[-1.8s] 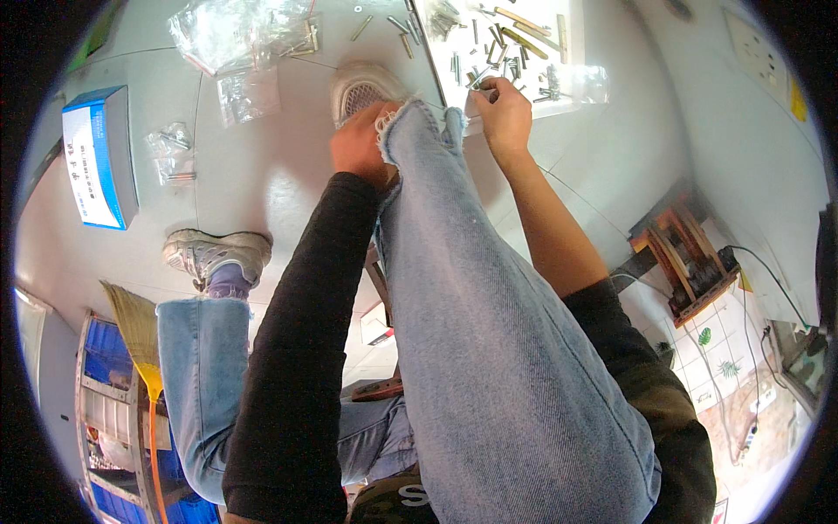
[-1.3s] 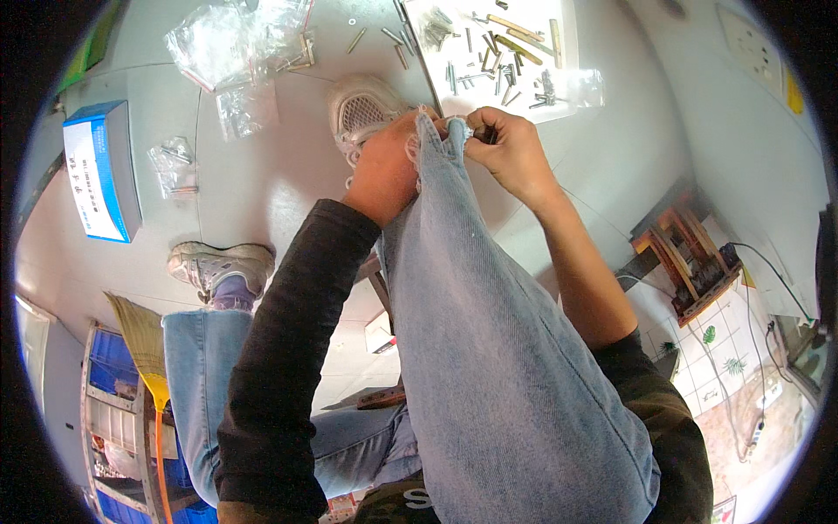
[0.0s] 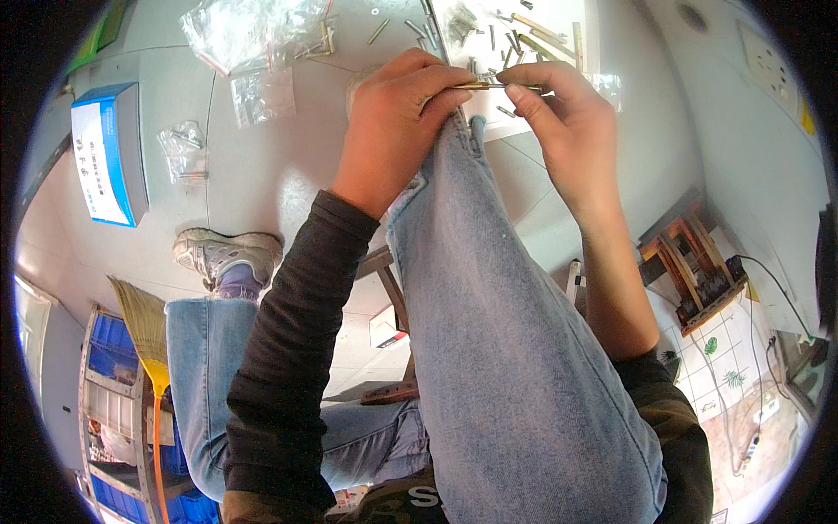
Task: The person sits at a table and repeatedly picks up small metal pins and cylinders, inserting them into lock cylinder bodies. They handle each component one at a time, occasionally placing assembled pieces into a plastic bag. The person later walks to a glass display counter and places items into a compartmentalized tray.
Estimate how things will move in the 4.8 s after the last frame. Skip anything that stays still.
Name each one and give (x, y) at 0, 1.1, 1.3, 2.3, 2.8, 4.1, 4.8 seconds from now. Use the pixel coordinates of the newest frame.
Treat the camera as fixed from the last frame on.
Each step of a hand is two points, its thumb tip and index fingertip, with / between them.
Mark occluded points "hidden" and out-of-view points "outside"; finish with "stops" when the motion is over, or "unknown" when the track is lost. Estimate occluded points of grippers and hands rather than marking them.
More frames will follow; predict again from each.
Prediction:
short brass tube: (470, 86) (479, 44) (479, 48) (269, 62) (283, 50) hidden hidden
thin silver screw: (511, 86) (511, 50) (507, 56) hidden hidden hidden hidden
left hand: (462, 92)/(467, 76) (446, 39)/(481, 36) (449, 40)/(480, 37) (263, 68)/(266, 60) (270, 53)/(274, 49) (305, 47)/(295, 48) (251, 50)/(241, 43)
right hand: (510, 89)/(508, 77) (526, 65)/(528, 53) (521, 66)/(525, 56) (501, 92)/(496, 91) (501, 101)/(495, 97) (553, 114)/(548, 117) (500, 112)/(506, 105)

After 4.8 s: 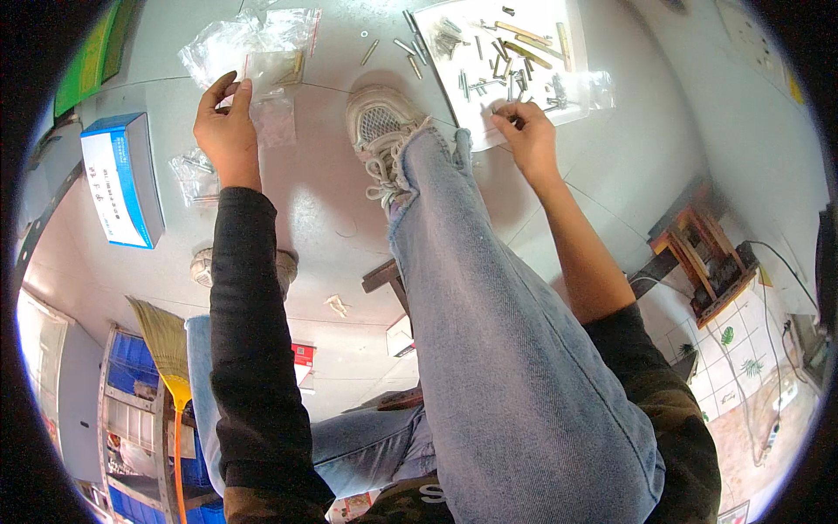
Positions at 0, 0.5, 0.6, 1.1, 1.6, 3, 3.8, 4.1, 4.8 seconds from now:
short silver tube: hidden (500, 84) (502, 81) (490, 81) (472, 115) hidden hidden hidden hidden
left hand: (251, 79)/(241, 73) (485, 69)/(496, 59) (480, 62)/(491, 57) (476, 75)/(465, 72) (453, 113)/(444, 106) (426, 145)/(420, 135) (425, 144)/(417, 139) (425, 144)/(420, 133) (478, 123)/(478, 88)
right hand: (495, 120)/(500, 112) (515, 69)/(484, 80) (521, 69)/(488, 78) (514, 81)/(491, 94) (498, 119)/(488, 129) (543, 152)/(544, 153) (551, 114)/(544, 113) (553, 105)/(550, 102) (507, 104)/(505, 92)

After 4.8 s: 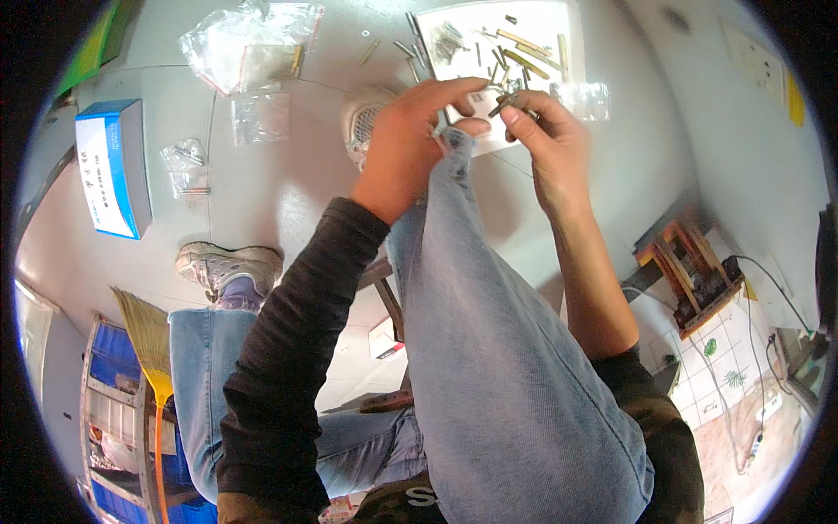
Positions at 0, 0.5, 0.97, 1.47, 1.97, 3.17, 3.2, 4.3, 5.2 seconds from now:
thin silver screw: hidden (481, 89) (488, 107) (481, 111) (477, 121) (467, 83) (469, 83) (437, 121) (486, 143)
dark metal sleeve: (499, 109) (441, 105) (462, 108) (465, 109) (461, 118) (442, 74) (445, 75) (415, 114) hidden
left hand: (474, 129)/(476, 95) (430, 117)/(433, 104) (452, 115)/(458, 101) (452, 115)/(460, 99) (450, 125)/(457, 114) (416, 66)/(446, 75) (418, 67)/(447, 77) (418, 117)/(423, 111) (404, 71)/(388, 77)
right hand: (504, 112)/(503, 100) (509, 107)/(492, 94) (507, 102)/(491, 96) (496, 112)/(491, 110) (484, 127)/(491, 131) (466, 95)/(474, 88) (467, 92)/(475, 86) (447, 114)/(443, 134) (467, 134)/(478, 139)

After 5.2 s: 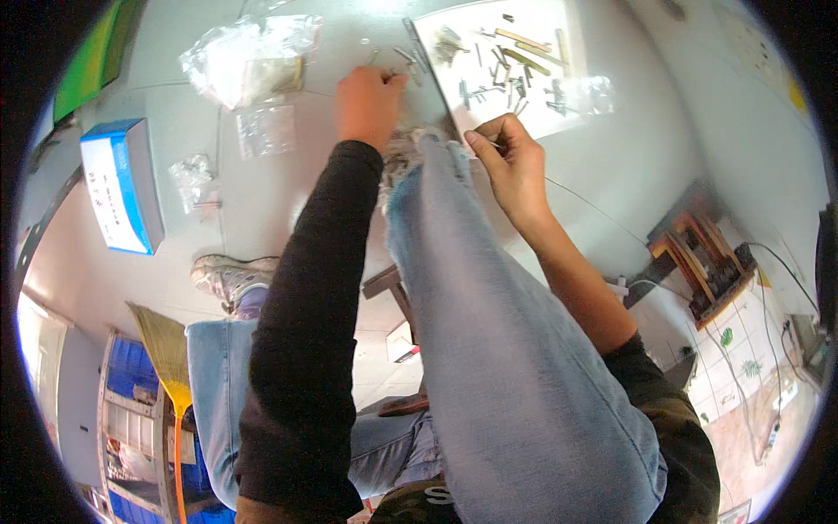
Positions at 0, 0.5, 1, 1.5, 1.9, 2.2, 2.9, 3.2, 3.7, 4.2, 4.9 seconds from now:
small clear plastic bag: (591, 96) (591, 96) (589, 79) (608, 22) (603, 22) (603, 22) (603, 22) (603, 22) (603, 22) (603, 22) hidden
long thin metal screw: hidden hidden (558, 107) (558, 107) (575, 118) (567, 111) (517, 131) (524, 152) (524, 116) (513, 116) (508, 118)
slim silver tube: hidden hidden (564, 102) (564, 102) (561, 105) (560, 105) (506, 106) (490, 103) (494, 102) (484, 109) (487, 116)
left hand: (405, 76)/(390, 83) (404, 157)/(404, 145) (417, 161)/(410, 149) (413, 154)/(406, 147) (415, 157)/(406, 141) (448, 109)/(456, 97) (491, 96)/(493, 79) (468, 83)/(478, 75) (478, 83)/(476, 89) (482, 99)/(473, 103) (474, 97)/(454, 116)
right hand: (473, 136)/(484, 140) (585, 128)/(584, 127) (602, 85)/(602, 93) (607, 34)/(607, 38) (573, 119)/(579, 111) (565, 113)/(570, 104) (519, 118)/(508, 119) (528, 108)/(499, 132) (516, 119)/(517, 112) (514, 122)/(517, 114) (509, 125)/(512, 116)

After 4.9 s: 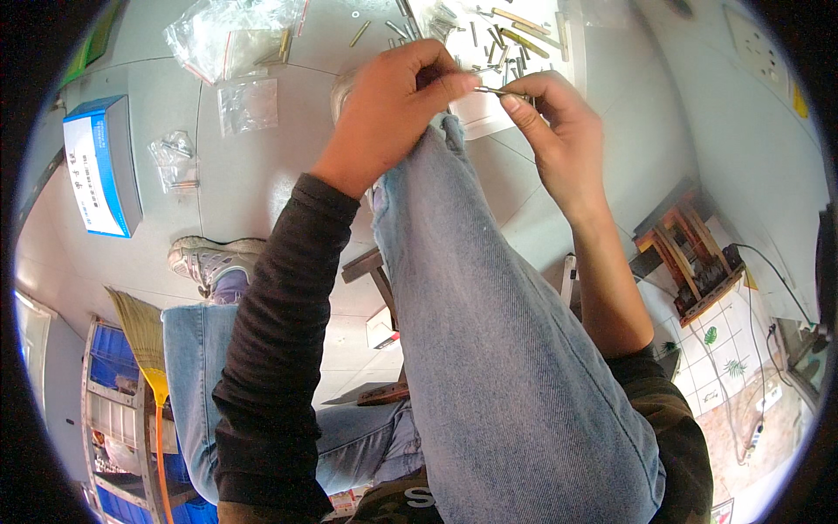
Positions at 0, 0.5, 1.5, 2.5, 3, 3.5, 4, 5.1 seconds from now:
long thin metal screw: (504, 93) (501, 95) (491, 99) (488, 99) (491, 93) (481, 84) (471, 80) (442, 99)
slim silver tube: (482, 89) (480, 91) hidden hidden hidden (439, 64) (444, 65) (427, 99)
left hand: (469, 70)/(445, 91) (470, 76)/(447, 93) (465, 87)/(445, 102) (464, 94)/(441, 99) (442, 68)/(441, 85) (417, 53)/(443, 57) (451, 60)/(447, 63) (431, 100)/(416, 105)
right hand: (504, 103)/(507, 94) (503, 104)/(506, 95) (499, 109)/(501, 102) (499, 109)/(500, 101) (502, 105)/(505, 101) (483, 81)/(478, 94) (470, 88)/(472, 90) (447, 104)/(451, 100)

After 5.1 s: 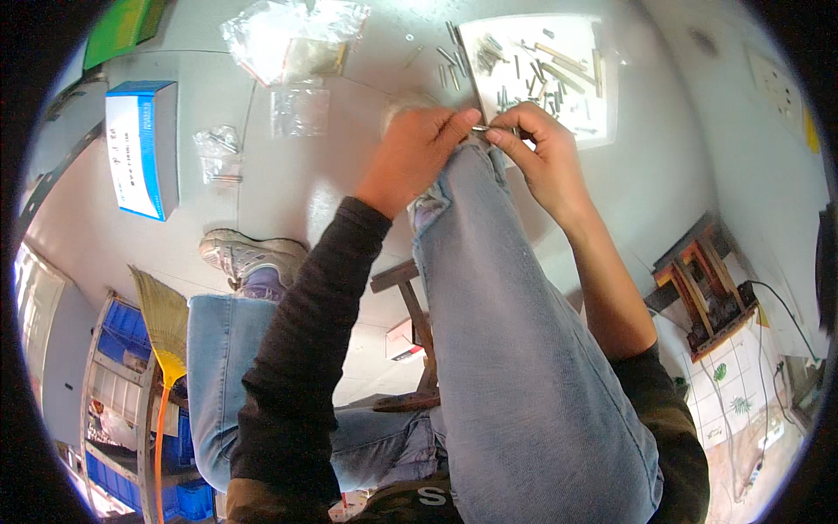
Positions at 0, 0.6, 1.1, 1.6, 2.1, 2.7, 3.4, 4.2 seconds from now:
long thin metal screw: (488, 130) hidden hidden hidden hidden (481, 123) (509, 115) hidden
slim silver tube: (475, 128) hidden hidden hidden hidden (461, 119) (440, 106) (379, 103)
left hand: (477, 129)/(462, 131) (477, 112)/(468, 113) (481, 103)/(471, 113) (480, 104)/(465, 106) (479, 100)/(470, 122) (455, 107)/(445, 136) (444, 101)/(439, 107) (387, 102)/(385, 93)
right hand: (492, 134)/(495, 130) (499, 116)/(502, 121) (505, 115)/(507, 119) (503, 113)/(504, 116) (507, 115)/(509, 121) (479, 130)/(481, 121) (496, 123)/(502, 117) (466, 87)/(473, 83)

